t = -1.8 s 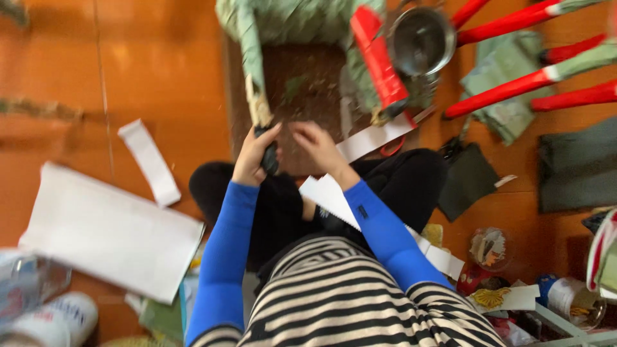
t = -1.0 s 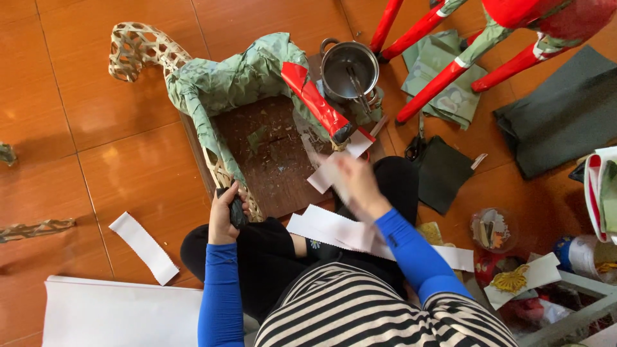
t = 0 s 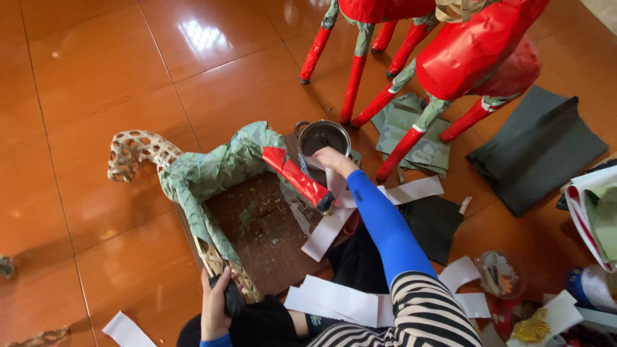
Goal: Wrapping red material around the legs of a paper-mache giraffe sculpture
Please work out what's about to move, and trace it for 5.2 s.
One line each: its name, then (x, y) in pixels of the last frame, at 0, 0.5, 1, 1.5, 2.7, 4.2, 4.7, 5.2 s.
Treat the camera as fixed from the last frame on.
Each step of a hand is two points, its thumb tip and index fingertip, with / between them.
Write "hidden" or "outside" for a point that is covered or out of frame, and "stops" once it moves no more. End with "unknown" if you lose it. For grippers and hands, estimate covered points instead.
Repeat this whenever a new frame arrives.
paper-mache giraffe sculpture: (224, 169) (213, 172) (216, 181) (207, 194) (212, 185) (214, 177) stops
red paper strip with white back: (386, 196) (301, 249) (253, 281) (245, 284) (265, 265) (226, 224) (212, 237) (206, 258)
left hand: (226, 269)/(215, 259) (220, 259)/(217, 258) (214, 266)/(215, 258) (187, 294)/(212, 284) (233, 279)/(220, 274) (226, 256)/(201, 253) (234, 265)/(218, 261) (207, 275)/(169, 277)
right hand: (315, 157)/(310, 156) (267, 252)/(255, 239) (221, 301)/(201, 294) (224, 309)/(204, 295) (249, 274)/(255, 278) (234, 248)/(239, 254) (231, 252)/(228, 252) (208, 252)/(210, 258)

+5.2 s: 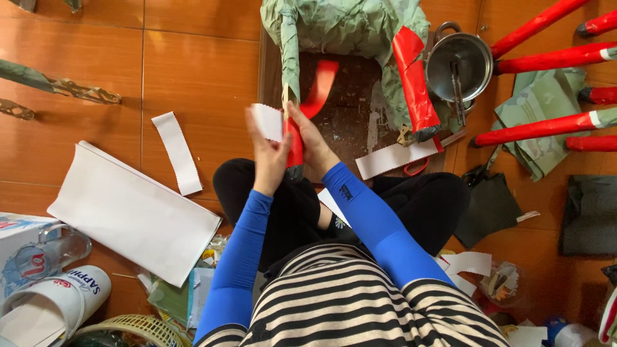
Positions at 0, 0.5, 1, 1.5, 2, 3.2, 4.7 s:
red paper strip with white back: (307, 108) (326, 77) (311, 114) (290, 122) (280, 63) (285, 106) (291, 128)
left hand: (285, 126)/(249, 104) (331, 100)/(332, 65) (299, 119)/(273, 102) (306, 135)/(275, 99) (287, 68)/(270, 27) (301, 104)/(261, 67) (302, 89)/(283, 74)
right hand: (290, 103)/(284, 111) (308, 109)/(306, 109) (332, 118)/(329, 130) (276, 109)/(283, 107) (278, 118)/(293, 96) (283, 71)/(278, 80) (297, 67)/(291, 78)

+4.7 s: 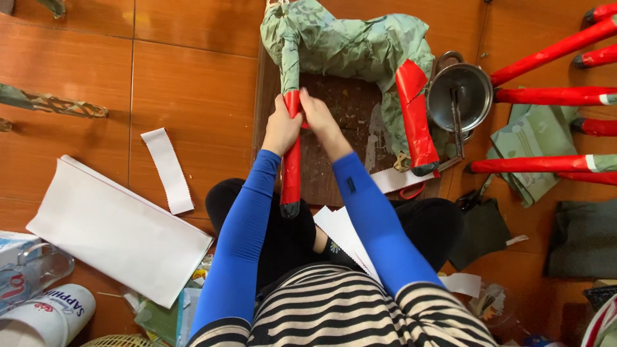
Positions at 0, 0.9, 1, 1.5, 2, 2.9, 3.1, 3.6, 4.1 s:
paper-mache giraffe sculpture: (345, 50) (351, 53) (352, 52) (339, 55) (343, 57) (337, 52) (335, 57) (338, 51) (338, 39)
red paper strip with white back: (291, 149) (287, 159) (287, 158) (272, 159) (285, 149) (285, 143) (281, 144) (281, 142) (282, 137)
glue applicator sticks: (456, 122) (456, 122) (460, 110) (428, 123) (403, 125) (447, 113) (455, 111) (448, 115) (448, 115)
left hand: (303, 111)/(284, 94) (288, 100)/(267, 62) (291, 101)/(273, 66) (279, 87)/(281, 74) (264, 84)/(268, 68) (229, 74)/(269, 63) (233, 72)/(273, 64) (240, 69)/(274, 59) (288, 110)/(264, 88)
right hand: (300, 92)/(293, 101) (390, 101)/(387, 99) (438, 115)/(437, 118) (437, 151)/(431, 135) (412, 170)/(407, 137) (400, 159)/(399, 128) (457, 140)/(457, 131) (291, 83)/(301, 93) (295, 76)/(295, 88)

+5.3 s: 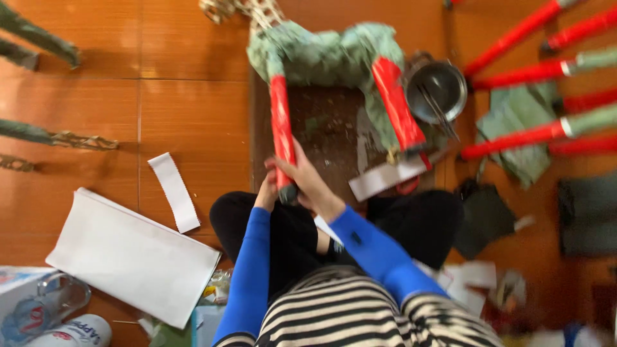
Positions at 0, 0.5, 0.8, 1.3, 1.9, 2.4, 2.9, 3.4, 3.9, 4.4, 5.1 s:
paper-mache giraffe sculpture: (323, 56) (334, 67) (261, 90) (233, 113) (231, 118) (248, 117) (255, 112) (259, 110) (256, 114) (235, 137) (235, 137)
red paper strip with white back: (281, 130) (367, 116) (328, 153) (314, 163) (315, 165) (321, 165) (327, 162) (331, 162) (331, 163) (312, 164) (312, 164)
dark paper square: (484, 218) (484, 218) (484, 218) (504, 227) (503, 223) (388, 184) (388, 184) (388, 184) (388, 184) (370, 174) (349, 206)
left hand: (266, 170)/(264, 162) (214, 200)/(243, 182) (299, 170)/(283, 154) (284, 168)/(288, 164) (311, 176)/(286, 162) (326, 184)/(299, 157) (331, 192)/(306, 158) (326, 199)/(305, 161) (312, 189)/(299, 171) (291, 196)/(288, 182) (330, 206)/(325, 199)
right hand: (280, 152)/(286, 133) (405, 182)/(374, 149) (459, 204)/(464, 204) (475, 217)/(481, 219) (479, 209)/(481, 215) (330, 206)/(329, 189) (325, 201)/(326, 175) (323, 203)/(326, 175) (326, 202)/(324, 176) (357, 205)/(359, 199) (330, 232)/(330, 223)

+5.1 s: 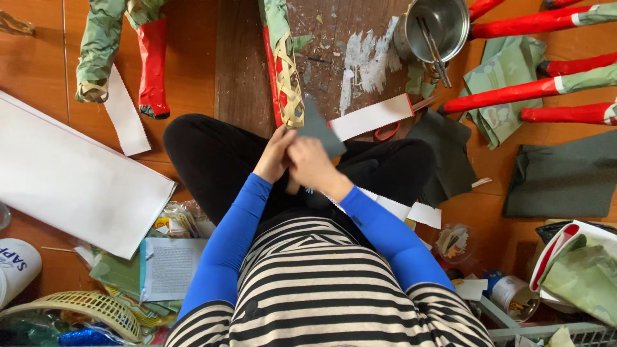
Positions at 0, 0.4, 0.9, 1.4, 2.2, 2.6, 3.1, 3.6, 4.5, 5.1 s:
paper-mache giraffe sculpture: (149, 12) (149, 12) (149, 12) outside outside outside outside outside outside outside
red paper strip with white back: (272, 75) (272, 75) (272, 75) (290, 62) hidden hidden hidden hidden hidden hidden
dark paper square: (318, 130) (298, 132) (299, 118) (297, 112) (314, 126) (315, 127) (301, 121) (300, 127) stops
red paper strip with white back: hidden hidden hidden hidden (354, 186) (354, 186) (354, 186) (354, 186) (429, 122) (399, 106)
red paper strip with white back: hidden hidden hidden hidden hidden hidden hidden hidden (391, 172) (441, 152)
left hand: (294, 130)/(288, 121) (256, 117)/(278, 113) (268, 123)/(274, 113) (304, 125)/(288, 109) (309, 101)/(282, 78) (313, 108)/(292, 83) (311, 101)/(298, 86) (312, 101)/(301, 98) (305, 100)/(299, 104) (308, 100)/(307, 109)
right hand: (291, 158)/(291, 148) (323, 134)/(325, 124) (339, 147)/(347, 95) (307, 99)/(311, 98) (306, 89)/(303, 77) (319, 153)/(320, 154) (313, 116)/(316, 98) (311, 112)/(305, 102) (414, 48)/(418, 51) (421, 26)/(414, 19)

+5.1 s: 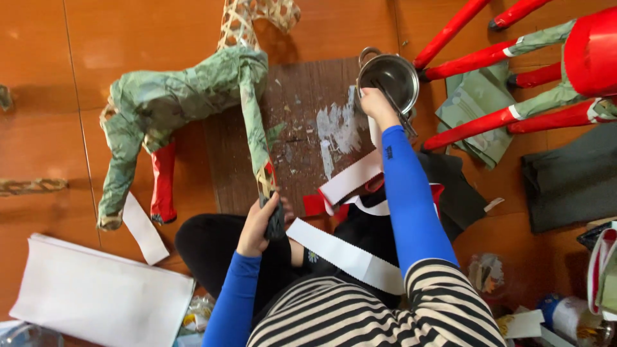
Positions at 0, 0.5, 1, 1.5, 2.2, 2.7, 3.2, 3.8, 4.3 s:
paper-mache giraffe sculpture: (183, 96) (177, 124) (184, 126) (184, 126) (183, 123) (186, 124) (190, 118) (186, 117) (184, 120)
dark paper square: (274, 218) (279, 215) (280, 224) (280, 224) (285, 223) (286, 222) (287, 222) (285, 226) (284, 230)
red paper strip with white back: (362, 172) (304, 228) (294, 224) (311, 210) (313, 206) (305, 207) (300, 197) (301, 169) (295, 173)
red paper strip with white back: (424, 196) (401, 208) stops
left hand: (275, 192)/(279, 198) (258, 181)/(270, 180) (257, 203)/(261, 202) (258, 203)/(260, 205) (288, 202)/(273, 191) (267, 195)/(274, 186) (243, 209)/(214, 196) (292, 185)/(272, 174) (286, 198)/(270, 189)
right hand: (365, 97)/(359, 93) (290, 209)/(272, 198) (271, 229)/(260, 212) (295, 205)/(298, 203) (291, 204)/(297, 215) (266, 189)/(289, 168) (269, 187)/(272, 177) (294, 180)/(298, 191) (291, 200)/(289, 211)

